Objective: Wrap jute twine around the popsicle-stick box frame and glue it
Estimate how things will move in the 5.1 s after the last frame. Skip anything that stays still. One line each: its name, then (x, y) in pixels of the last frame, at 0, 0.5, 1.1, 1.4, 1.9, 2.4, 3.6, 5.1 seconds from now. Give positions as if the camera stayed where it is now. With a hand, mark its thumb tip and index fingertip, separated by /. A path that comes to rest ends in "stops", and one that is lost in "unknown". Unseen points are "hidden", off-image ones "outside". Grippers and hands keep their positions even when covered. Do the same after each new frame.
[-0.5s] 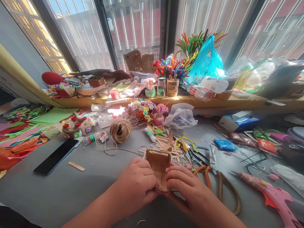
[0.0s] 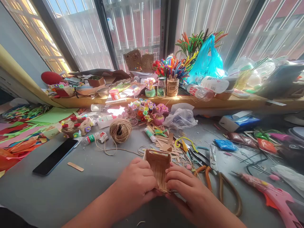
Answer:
twine-wrapped popsicle-stick box: (158, 168) (158, 168) (162, 166) (165, 174) (163, 175) (164, 173) (160, 172) (161, 172)
left hand: (164, 189)/(152, 193) (163, 188)/(155, 193) (156, 186)/(149, 150) (160, 201)/(155, 157) (158, 205)/(155, 151) (159, 201)/(157, 152) (158, 198)/(152, 148) (156, 196)/(155, 147)
right hand: (167, 192)/(165, 196) (167, 191)/(164, 195) (175, 179)/(175, 178) (180, 177)/(179, 172) (179, 176)/(177, 171) (178, 170)/(183, 171) (178, 172)/(176, 173) (181, 173)/(178, 178)

